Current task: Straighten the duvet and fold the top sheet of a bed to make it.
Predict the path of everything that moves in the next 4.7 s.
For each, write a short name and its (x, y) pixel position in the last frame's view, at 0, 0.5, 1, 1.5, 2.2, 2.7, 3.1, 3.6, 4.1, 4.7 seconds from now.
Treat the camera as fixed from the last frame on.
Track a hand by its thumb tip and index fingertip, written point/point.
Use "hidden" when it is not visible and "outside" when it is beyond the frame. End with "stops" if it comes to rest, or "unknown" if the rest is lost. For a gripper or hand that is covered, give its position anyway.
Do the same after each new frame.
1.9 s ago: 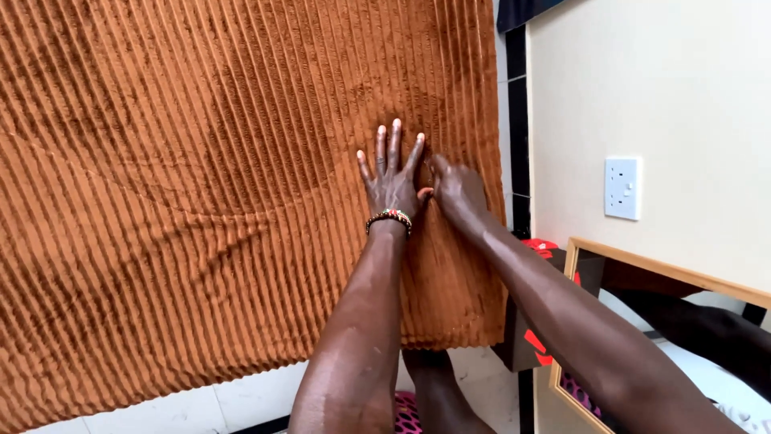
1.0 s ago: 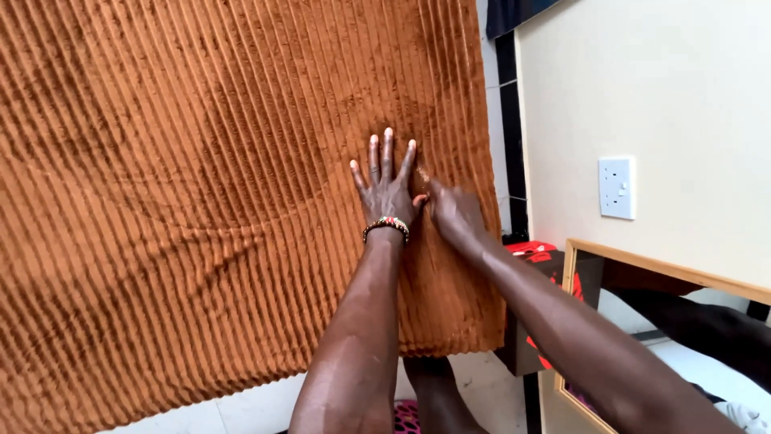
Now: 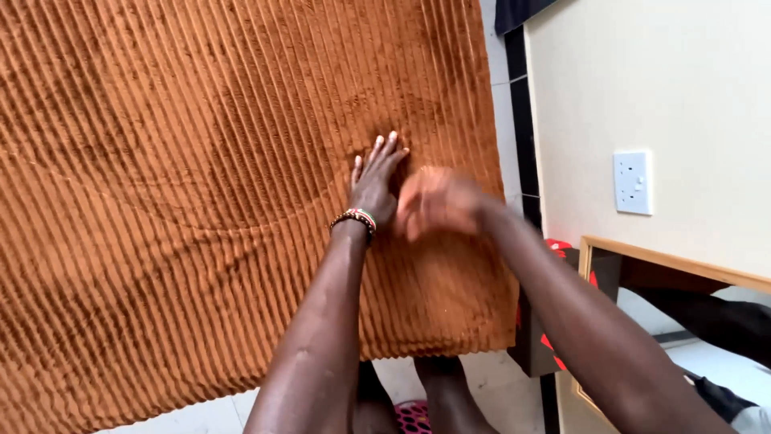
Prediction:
brown ribbed duvet with grey underside: (235, 181) (234, 182) (233, 182) (234, 180) (223, 166) (188, 172) stops
left hand: (378, 197)/(403, 143) (423, 212)/(419, 145) (421, 215)/(415, 138) (418, 217)/(405, 131) (379, 184)/(405, 134) (390, 319)/(401, 296) (214, 325)/(187, 303) outside outside outside
right hand: (429, 219)/(401, 217) (429, 246)/(417, 243) (427, 171)/(421, 172) (428, 128)/(418, 121) (420, 355)/(409, 355) (420, 170)/(400, 159) (320, 342)/(310, 337) outside outside outside

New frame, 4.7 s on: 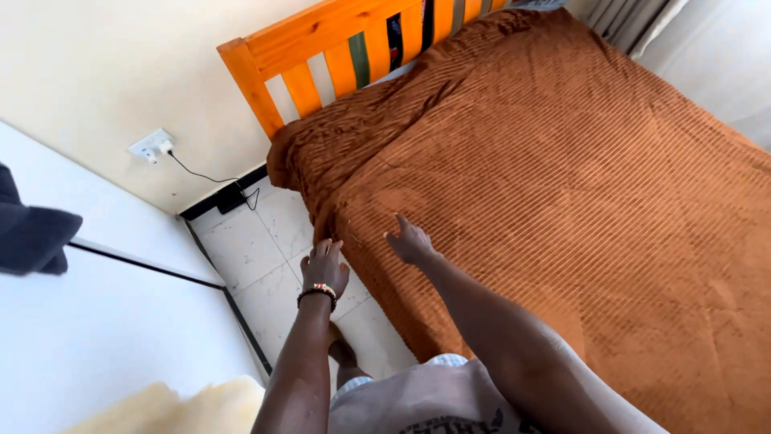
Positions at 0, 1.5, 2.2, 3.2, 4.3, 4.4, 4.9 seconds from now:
brown ribbed duvet with grey underside: (566, 199) (566, 199) (415, 171) (411, 154) (405, 151) (405, 148) (414, 165)
left hand: (344, 267)/(342, 245) (318, 156)/(325, 136) (310, 168)/(308, 173) (278, 124)/(277, 126) (305, 119)/(302, 105) (307, 119)/(308, 109) (323, 149)/(321, 149)
right hand: (386, 237)/(398, 217) (335, 153)/(357, 154) (316, 144)/(321, 138) (282, 146)/(287, 142) (297, 136)/(309, 140) (306, 149)/(307, 151) (361, 168)/(371, 177)

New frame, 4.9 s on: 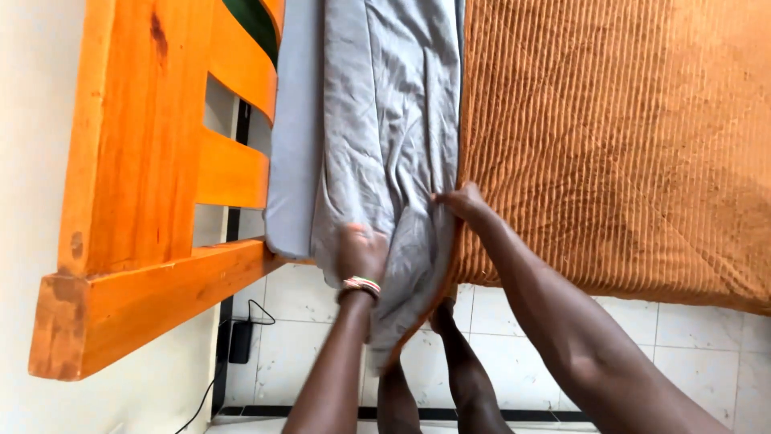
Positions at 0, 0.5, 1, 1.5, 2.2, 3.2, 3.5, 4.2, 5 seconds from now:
brown ribbed duvet with grey underside: (542, 145) (546, 146) (546, 150) (533, 152) (532, 153) (519, 146) (514, 146) (514, 153) (514, 154)
left hand: (381, 240)/(370, 238) (329, 248)/(321, 248) (327, 244)/(327, 258) (333, 253)/(316, 245) (290, 255)/(282, 256) (297, 237)/(262, 241) (285, 244)/(276, 246) (305, 234)/(281, 216) (262, 240)/(255, 234)
right hand: (430, 202)/(448, 198) (468, 231)/(471, 237) (477, 246)/(479, 248) (431, 265)/(432, 262) (437, 222)/(441, 208) (397, 277)/(402, 271) (395, 279)/(398, 270) (395, 193)/(407, 182) (404, 243)/(415, 242)

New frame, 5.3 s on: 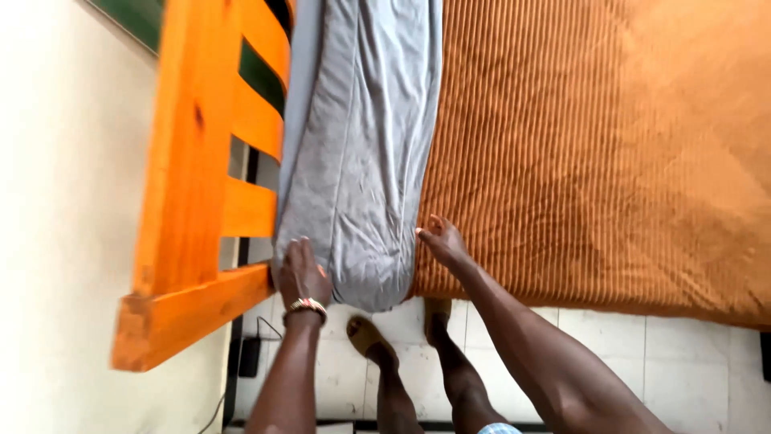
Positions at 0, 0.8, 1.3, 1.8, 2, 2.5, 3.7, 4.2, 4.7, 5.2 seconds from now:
brown ribbed duvet with grey underside: (524, 151) (524, 151) (524, 151) (491, 110) (483, 93) (461, 86) (429, 107) (461, 126) (423, 105) (425, 124)
left hand: (317, 266)/(304, 238) (329, 276)/(319, 248) (340, 218)/(336, 215) (335, 83)/(334, 88) (349, 14)/(338, 15) (312, 5)/outside (320, 180)/(307, 165) (364, 160)/(355, 133) (351, 205)/(340, 197) (317, 188)/(308, 168)
right hand: (414, 232)/(429, 217) (417, 209)/(430, 193) (406, 178)/(409, 170) (443, 85)/(449, 85) (428, 41)/(440, 47) (401, 11)/(406, 15) (348, 117)/(327, 99) (418, 51)/(422, 30) (327, 140)/(317, 113) (359, 208)/(346, 197)

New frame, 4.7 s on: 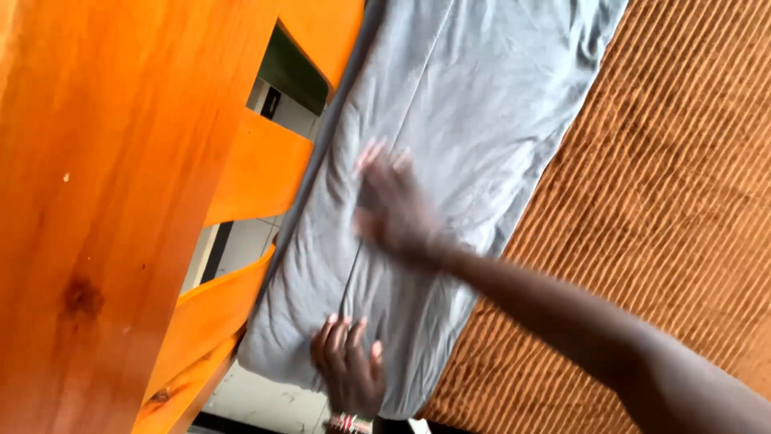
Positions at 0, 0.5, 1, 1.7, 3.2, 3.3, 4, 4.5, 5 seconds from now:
brown ribbed duvet with grey underside: (548, 217) (539, 244) (563, 306) (536, 297) (547, 261) (549, 264) outside stops
left hand: (377, 340)/(364, 313) (333, 277)/(328, 245) (279, 359)/(248, 355) (363, 410)/(356, 381) (315, 364)/(284, 340) (313, 376)/(279, 365) outside outside outside
right hand: (370, 200)/(367, 154) (385, 318)/(371, 296) (464, 274)/(483, 263) (471, 149)/(508, 107) (319, 344)/(313, 293) (325, 387)/(310, 350) outside outside outside

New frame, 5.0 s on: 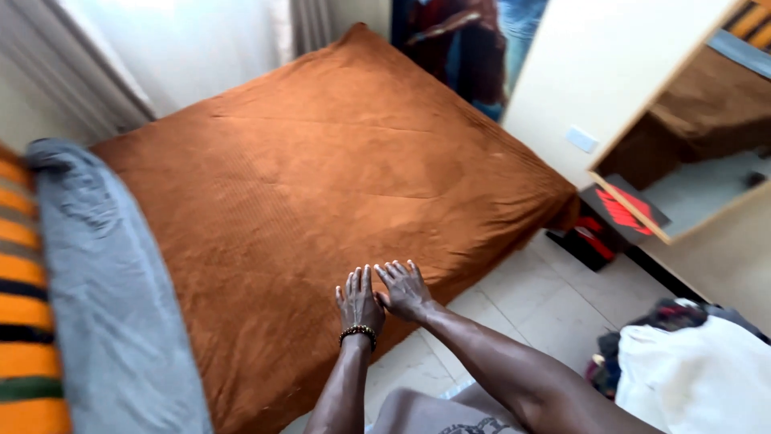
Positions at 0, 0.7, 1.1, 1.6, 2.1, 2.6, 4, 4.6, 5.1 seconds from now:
left hand: (373, 297)/(366, 267) (490, 211)/(498, 187) (524, 185)/(537, 162) (576, 143)/(581, 118) (585, 112)/(585, 94) (599, 78)/(584, 72) (514, 24)/(508, 11) (472, 31)/(461, 18) (449, 12)/(435, 0)
right hand: (377, 294)/(375, 267) (496, 205)/(502, 185) (528, 181)/(537, 168) (584, 132)/(590, 120) (592, 104)/(597, 94) (605, 69)/(601, 63) (516, 18)/(508, 10) (470, 26)/(458, 18) (447, 6)/outside

